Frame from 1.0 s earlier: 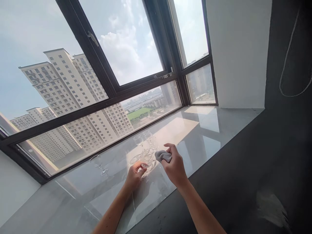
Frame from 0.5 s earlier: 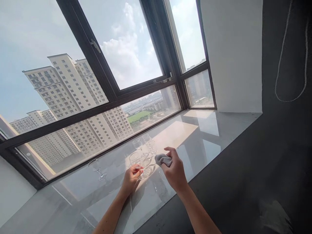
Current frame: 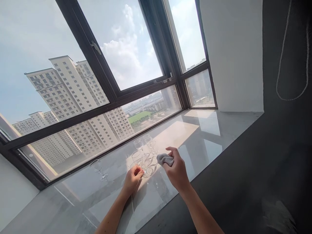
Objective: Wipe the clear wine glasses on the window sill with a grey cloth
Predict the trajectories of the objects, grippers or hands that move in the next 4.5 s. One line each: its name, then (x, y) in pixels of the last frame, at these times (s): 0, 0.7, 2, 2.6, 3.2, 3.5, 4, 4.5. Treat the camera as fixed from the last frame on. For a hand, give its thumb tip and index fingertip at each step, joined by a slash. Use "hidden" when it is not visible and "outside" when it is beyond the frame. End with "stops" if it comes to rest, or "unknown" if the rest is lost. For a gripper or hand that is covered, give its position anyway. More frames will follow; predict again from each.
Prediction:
grey cloth: (165, 160) (167, 159) (166, 162) (161, 164) (153, 169) (161, 162) (165, 158) (167, 158)
clear wine glass: (142, 163) (140, 153) stops
clear wine glass: (99, 170) (99, 170) hidden (131, 162) (146, 169) (152, 171) (147, 168) (142, 162)
left hand: (143, 171)/(143, 174) (142, 172)/(147, 166) unknown
right hand: (166, 162)/(166, 151) (168, 161)/(169, 149) (167, 165)/(166, 153) (163, 166)/(162, 154) (159, 173)/(152, 157) (163, 165)/(161, 151) (167, 161)/(167, 149) (169, 161)/(169, 148)

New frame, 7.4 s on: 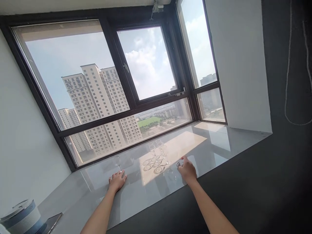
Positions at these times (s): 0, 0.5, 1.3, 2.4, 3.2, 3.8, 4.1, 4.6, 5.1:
clear wine glass: (154, 155) (154, 155) (124, 166) (121, 165) stops
clear wine glass: (171, 169) (171, 169) (171, 169) (168, 163) (140, 177) (117, 175) stops
clear wine glass: hidden hidden (160, 153) (160, 153) (160, 153) (160, 153) (160, 153) (160, 154) (152, 166)
left hand: (125, 175)/(124, 171) (146, 173)/(148, 172) (136, 179)/(135, 176) (173, 172)/(172, 165) (148, 191)/(146, 186) (124, 188)/(122, 184) (144, 180)/(146, 178) (170, 163)/(168, 158) (162, 182)/(160, 173)

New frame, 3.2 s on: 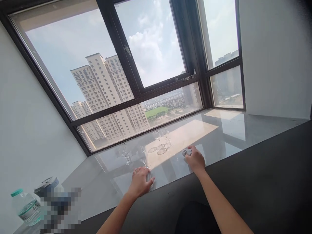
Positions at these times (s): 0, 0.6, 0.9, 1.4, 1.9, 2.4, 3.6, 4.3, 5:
clear wine glass: (144, 164) (123, 161) stops
clear wine glass: (164, 141) (164, 141) (164, 141) (165, 142) (155, 154) (133, 149) stops
clear wine glass: (158, 137) (158, 137) (158, 137) (158, 137) (158, 137) (158, 137) (158, 137) (132, 155) (131, 156)
left hand: (153, 177)/(151, 172) (131, 172)/(129, 169) (149, 166)/(151, 164) (175, 152)/(173, 147) (166, 169)/(165, 161) (143, 157)/(140, 154) (167, 148)/(165, 145) (143, 160)/(139, 157) (172, 148)/(170, 142)

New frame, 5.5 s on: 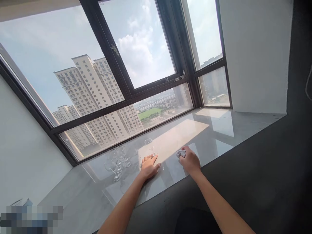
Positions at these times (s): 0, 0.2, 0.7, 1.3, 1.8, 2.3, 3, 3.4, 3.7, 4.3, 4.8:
grey cloth: (181, 154) (181, 154) (182, 154) (181, 154) (175, 156) (181, 152) (183, 147) (179, 149) stops
clear wine glass: (150, 148) (136, 157) (128, 162) (149, 151) (167, 158) (167, 149) (159, 144) (158, 143) (159, 137) stops
left hand: (159, 163)/(157, 155) (147, 173)/(146, 165) (138, 170)/(132, 168) (148, 161)/(149, 155) (159, 156)/(165, 156) (162, 154)/(166, 151) (161, 152)/(163, 156) (164, 150)/(165, 151) (164, 145)/(165, 145) (151, 148)/(153, 147) (133, 153)/(132, 150)
right hand: (184, 156)/(182, 151) (184, 156)/(183, 150) (184, 156)/(183, 150) (184, 156)/(182, 150) (180, 160)/(175, 151) (181, 154)/(182, 146) (183, 148)/(187, 143) (181, 151)/(182, 144) stops

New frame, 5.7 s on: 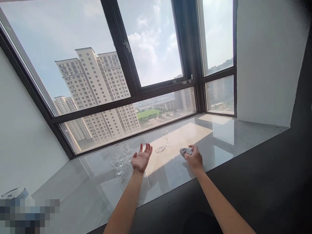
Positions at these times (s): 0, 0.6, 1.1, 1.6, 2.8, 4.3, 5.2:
grey cloth: (186, 151) (186, 152) (186, 152) (185, 156) (186, 155) (183, 157) (184, 158)
clear wine glass: (125, 160) (125, 160) (125, 157) (162, 147) (175, 159) (172, 160) (168, 147)
left hand: (138, 151)/(142, 143) (132, 154)/(125, 155) (133, 155)/(125, 154) (159, 152)/(160, 153) (170, 158)/(174, 161) (171, 160)/(173, 160) unknown
right hand: (187, 153)/(189, 147) (187, 153)/(189, 148) (186, 153)/(189, 148) (186, 157)/(186, 150) (187, 156)/(190, 148) (183, 158)/(186, 149) (184, 159)/(186, 150)

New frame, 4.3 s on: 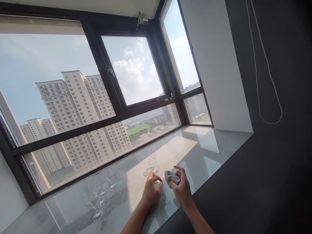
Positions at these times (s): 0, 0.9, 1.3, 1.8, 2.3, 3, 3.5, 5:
grey cloth: (172, 177) (172, 178) (172, 179) (169, 182) (168, 182) (152, 189) (172, 178) (180, 178)
clear wine glass: (92, 203) (92, 203) (92, 203) (92, 203) (119, 196) (149, 188) (157, 180) (162, 180)
clear wine glass: (161, 183) (157, 168) (155, 162) stops
right hand: (172, 180)/(174, 168) (172, 180)/(174, 169) (172, 181)/(173, 169) (169, 184)/(170, 172) (169, 184)/(169, 172) (158, 192)/(151, 176) (173, 181)/(175, 168) (181, 179)/(182, 167)

